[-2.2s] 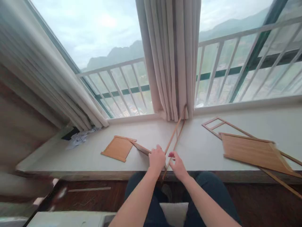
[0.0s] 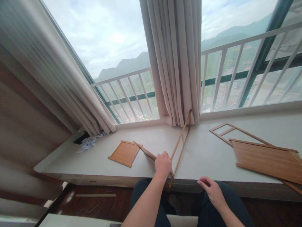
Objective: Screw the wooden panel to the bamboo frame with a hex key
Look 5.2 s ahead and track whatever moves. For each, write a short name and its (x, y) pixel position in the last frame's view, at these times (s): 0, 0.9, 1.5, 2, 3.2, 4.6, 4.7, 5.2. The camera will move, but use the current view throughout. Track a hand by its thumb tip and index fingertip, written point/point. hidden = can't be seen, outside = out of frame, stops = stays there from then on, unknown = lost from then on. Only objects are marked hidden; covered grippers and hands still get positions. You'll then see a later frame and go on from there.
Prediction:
wooden panel: (148, 153) (148, 153) (148, 153) (149, 154) (150, 156) (154, 150) stops
left hand: (167, 155)/(167, 157) (166, 155)/(167, 157) (167, 155)/(168, 158) (169, 156)/(170, 158) (171, 157)/(172, 158) (169, 167)/(168, 165) (170, 168)/(169, 166) (166, 167)/(169, 167)
right hand: (198, 181)/(199, 183) (197, 182)/(196, 182) (198, 182)/(196, 182) (201, 185)/(200, 184) (192, 184)/(195, 181) (172, 165)/(174, 166) (172, 165)/(174, 166) (174, 165)/(177, 166)

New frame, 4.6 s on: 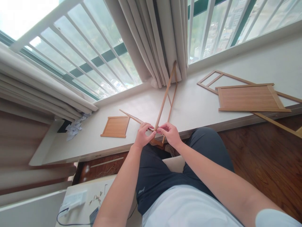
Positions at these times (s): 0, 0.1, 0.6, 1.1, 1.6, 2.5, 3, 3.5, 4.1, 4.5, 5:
wooden panel: (136, 120) (138, 119) (137, 120) (138, 121) (137, 122) (139, 126) stops
left hand: (156, 131)/(154, 129) (156, 131)/(155, 130) (152, 131)/(155, 131) (156, 129)/(159, 130) (157, 129)/(159, 129) (160, 132)/(160, 128) (160, 132)/(161, 128) (160, 132)/(161, 128) (161, 132)/(162, 126) (160, 132)/(162, 125) (160, 132)/(163, 120)
right hand: (157, 129)/(160, 129) (157, 129)/(160, 129) (159, 128)/(162, 128) (163, 128)/(166, 128) (164, 128)/(167, 128) (165, 128)/(168, 129) (163, 130)/(165, 131) (161, 129)/(162, 130) (160, 130)/(163, 130) (160, 129)/(161, 128) (159, 129)/(160, 128)

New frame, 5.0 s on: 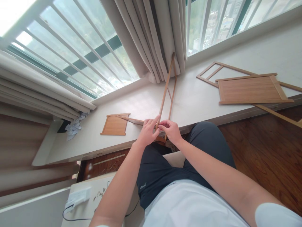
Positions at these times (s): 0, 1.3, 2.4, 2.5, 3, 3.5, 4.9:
long bamboo frame: (169, 96) (169, 97) (164, 99) (163, 100) (161, 101) (163, 99) (164, 100)
right hand: (158, 126)/(159, 125) (161, 126)/(160, 126) (161, 128)/(162, 127) (161, 128)/(162, 127) (161, 129)/(162, 127) (159, 127)/(161, 128) (164, 127)/(165, 133)

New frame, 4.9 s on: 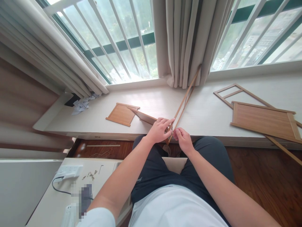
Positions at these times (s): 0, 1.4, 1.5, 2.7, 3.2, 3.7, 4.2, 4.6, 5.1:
metal hex key: (101, 168) (101, 168) (101, 168) hidden hidden (114, 152) (174, 174) (179, 161) (177, 131)
left hand: (172, 131)/(176, 119) (169, 129)/(170, 118) (168, 128)/(169, 119) (101, 170)/(102, 167) (103, 165)/(106, 164) (111, 150)/(112, 150) (172, 163)/(173, 164) (183, 156)/(186, 158) (169, 130)/(168, 118)

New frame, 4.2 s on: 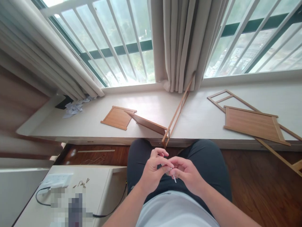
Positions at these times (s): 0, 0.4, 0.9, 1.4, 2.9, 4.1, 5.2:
long bamboo frame: (179, 110) (179, 110) (182, 106) (183, 103) (185, 102) stops
metal hex key: (174, 178) (181, 162) (179, 130) (176, 127) (179, 125) stops
left hand: (172, 166)/(173, 168) (183, 159)/(185, 161) (167, 133)/(166, 121) (167, 133)/(169, 123) (170, 130)/(172, 121) stops
right hand: (170, 171)/(166, 167) (179, 161)/(182, 163) (180, 135)/(181, 134) (177, 133)/(178, 133) stops

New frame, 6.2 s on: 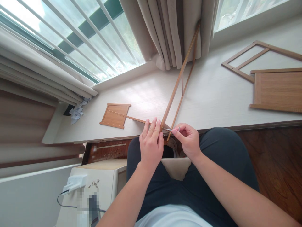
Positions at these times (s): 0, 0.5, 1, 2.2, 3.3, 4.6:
right hand: (173, 130)/(177, 134) (172, 133)/(174, 134) (172, 133)/(173, 134) (171, 131)/(175, 135) (173, 131)/(171, 132) (171, 133)/(169, 134)

